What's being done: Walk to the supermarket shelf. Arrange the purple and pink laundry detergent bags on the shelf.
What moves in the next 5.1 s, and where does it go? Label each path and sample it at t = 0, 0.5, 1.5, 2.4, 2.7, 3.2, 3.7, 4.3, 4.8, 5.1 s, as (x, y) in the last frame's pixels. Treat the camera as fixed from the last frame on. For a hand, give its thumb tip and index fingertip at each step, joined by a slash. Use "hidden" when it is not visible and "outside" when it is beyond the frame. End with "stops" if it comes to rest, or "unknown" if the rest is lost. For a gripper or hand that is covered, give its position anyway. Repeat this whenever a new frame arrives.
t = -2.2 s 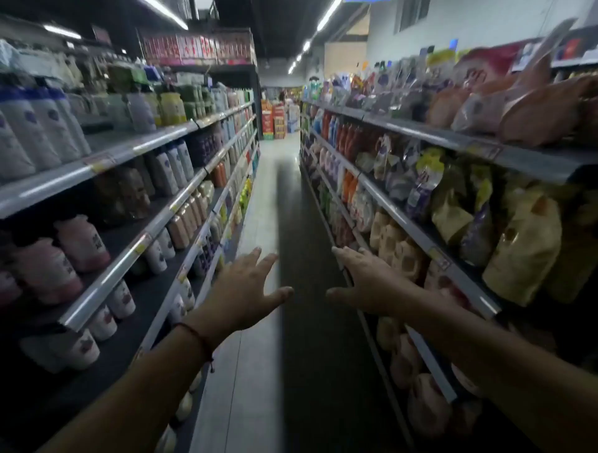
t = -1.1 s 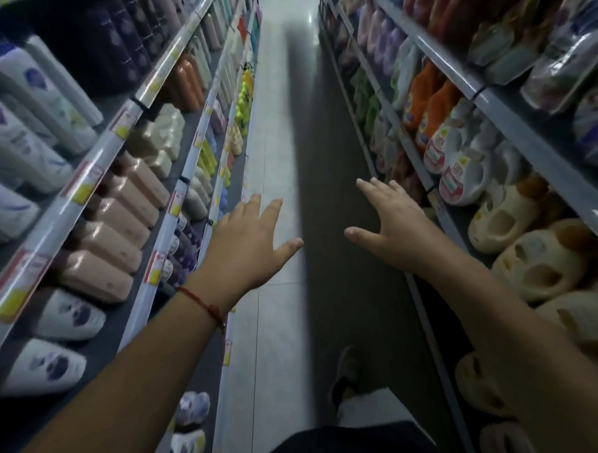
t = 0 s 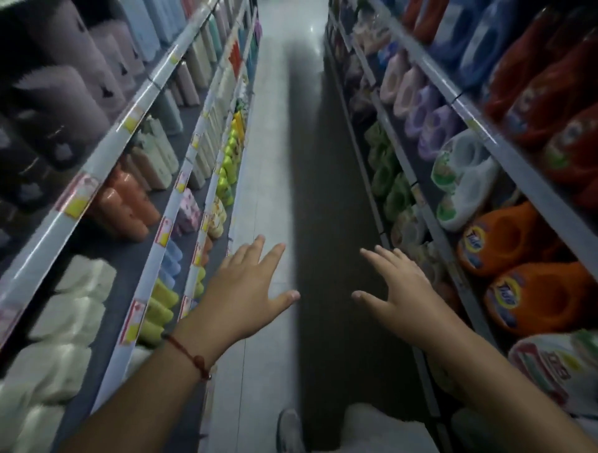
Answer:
left hand: (300, 285)/(282, 234) (315, 133)/(304, 111) outside outside outside outside outside outside outside outside
right hand: (352, 289)/(360, 241) (346, 138)/(354, 117) outside outside outside outside outside outside outside outside

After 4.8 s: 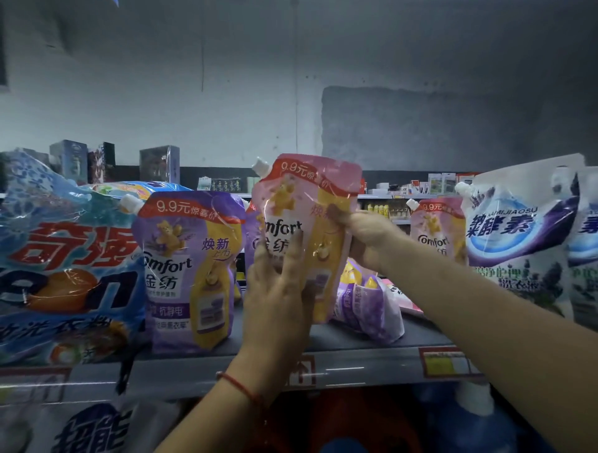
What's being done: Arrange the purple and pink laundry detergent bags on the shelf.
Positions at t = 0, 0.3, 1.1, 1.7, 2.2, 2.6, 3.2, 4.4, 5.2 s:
pink Comfort pouch: (301, 234) (275, 260) (275, 268) stops
purple Comfort pouch: (366, 301) (366, 301) (366, 301) (364, 291) (357, 293) (357, 285) (359, 238) (363, 267) (363, 267)
pink Comfort pouch: (404, 299) (404, 299) (404, 299) (404, 299) (404, 299) (404, 299) (404, 299) (404, 299) (437, 303)
left hand: (320, 278)/(297, 227) (292, 294)/(270, 253) (331, 314)/(311, 282) (402, 304)/(373, 278) (394, 306)/(371, 274) (398, 314)/(375, 275) (341, 330)/(378, 291) (429, 311)/(402, 277) (441, 315)/(438, 309)
right hand: (324, 210)/(319, 218) (291, 234)/(292, 245) (348, 270)/(350, 264) (369, 264)/(373, 276) (330, 257)/(349, 271) (334, 247)/(348, 250) (368, 197)/(374, 196) (436, 281)/(421, 262) (443, 265)/(443, 275)

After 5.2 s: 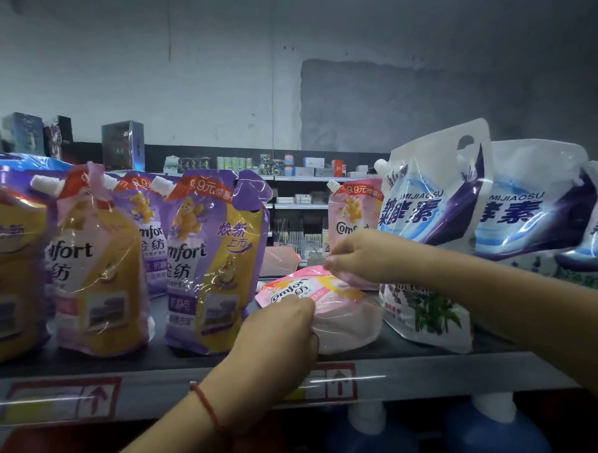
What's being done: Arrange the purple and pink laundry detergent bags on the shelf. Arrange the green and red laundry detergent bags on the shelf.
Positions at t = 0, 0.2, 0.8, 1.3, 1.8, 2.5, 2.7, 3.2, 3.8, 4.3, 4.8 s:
pink Comfort pouch: (322, 306) (319, 312) (319, 300) (326, 266) (305, 231) (292, 247) (300, 225) stops
left hand: (310, 324)/(313, 315) (307, 328)/(310, 316) (335, 331)/(318, 296) (351, 277)/(304, 247) (356, 310)/(332, 237) (346, 340)/(320, 269) (354, 369)/(326, 278) outside/(482, 319) outside outside outside
right hand: (320, 261)/(327, 273) (327, 269)/(339, 284) (322, 275)/(327, 278) (323, 223)/(324, 221) (350, 199)/(354, 197) (366, 285)/(371, 222) (390, 340)/(382, 264) (594, 435)/(548, 333) outside outside outside

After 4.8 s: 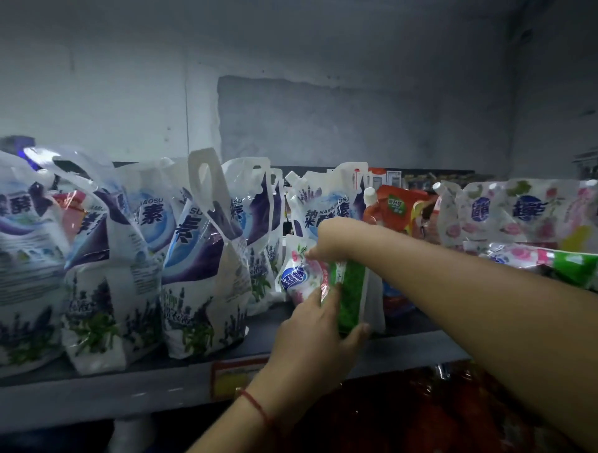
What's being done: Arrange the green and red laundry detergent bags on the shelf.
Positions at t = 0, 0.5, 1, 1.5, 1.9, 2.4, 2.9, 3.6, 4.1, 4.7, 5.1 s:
white and green floral detergent pouch: (332, 285) (334, 282) (329, 252) (321, 226) (308, 248) (299, 253) stops
red OMO detergent pouch: (467, 279) (467, 279) (467, 279) (467, 279) (467, 279) (467, 279) (467, 279) (467, 279) (491, 278) (491, 256) (470, 242)
left hand: (368, 319)/(340, 269) (371, 314)/(343, 273) (375, 272)/(311, 259) (329, 301)/(315, 233) (323, 317)/(301, 259) (353, 314)/(323, 261) (446, 322)/(412, 263) (511, 299)/(486, 252) (497, 276)/(471, 250) (497, 254)/(462, 242) (488, 285)/(454, 242)
right hand: (303, 253)/(324, 246) (325, 239)/(329, 246) (330, 212)/(336, 221) (349, 238)/(346, 236) (339, 270)/(337, 256) (383, 305)/(368, 257) (451, 318)/(439, 269) (517, 311)/(507, 293) (512, 295)/(513, 305) (509, 257)/(494, 257) (491, 210)/(491, 215)

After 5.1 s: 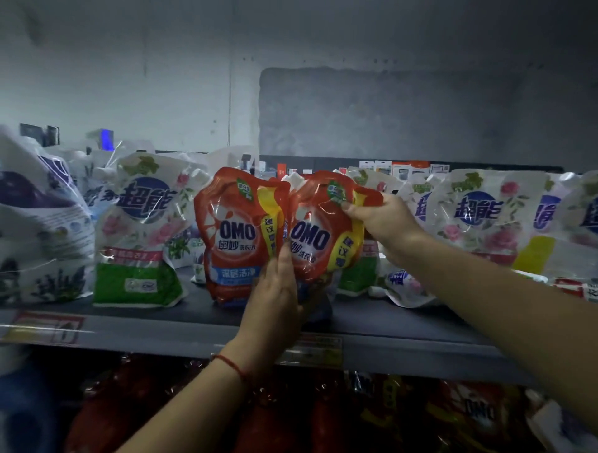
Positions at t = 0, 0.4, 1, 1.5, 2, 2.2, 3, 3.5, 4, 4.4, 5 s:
red OMO detergent pouch: (322, 238) (310, 240) stops
white and green floral detergent pouch: (406, 283) (406, 283) (406, 283) (406, 283) (406, 283) (461, 281) (462, 288) (446, 285) (452, 279) (453, 255) (465, 224)
left hand: (322, 290)/(291, 236) (322, 303)/(318, 265) (309, 315)/(299, 264) (371, 301)/(361, 246) (430, 322)/(415, 262) (460, 312)/(440, 258) (504, 300)/(480, 262) (486, 317)/(466, 273) (484, 306)/(462, 280) (478, 289)/(415, 247) (470, 248)/(439, 232)
right hand: (344, 202)/(345, 209) (324, 194)/(327, 198) (328, 266)/(342, 215) (393, 310)/(399, 247) (461, 308)/(457, 274) (480, 283)/(473, 249) (446, 248)/(449, 246) (421, 245)/(436, 245) (429, 227)/(438, 238) (463, 208)/(463, 216) (516, 178)/(517, 176)

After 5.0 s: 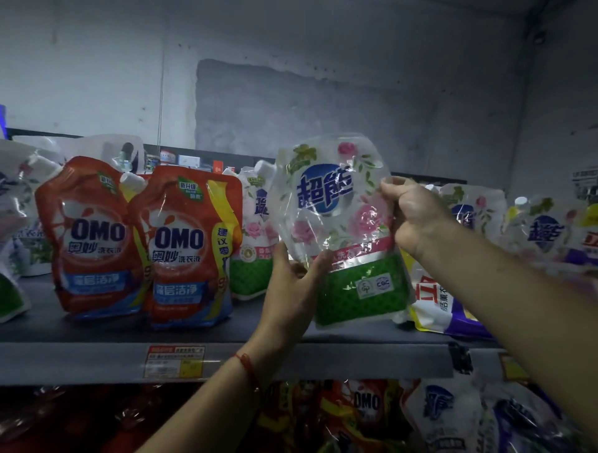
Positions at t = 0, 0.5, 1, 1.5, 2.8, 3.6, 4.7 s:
white and green floral detergent pouch: (341, 229) (318, 244) (308, 246) stops
purple, white and yellow Liby pouch: (447, 304) (447, 304) (447, 304) (447, 304) (516, 300) (536, 295) (494, 252)
left hand: (328, 252)/(309, 236) (309, 265)/(285, 241) (308, 286)/(277, 230) (379, 296)/(369, 242) (487, 326)/(476, 296) (503, 331)/(479, 293) (455, 296)/(427, 231)
right hand: (375, 187)/(374, 185) (357, 232)/(355, 226) (342, 277)/(354, 245) (394, 299)/(389, 249) (450, 252)/(451, 254) (459, 241)/(454, 246) (469, 229)/(457, 235)

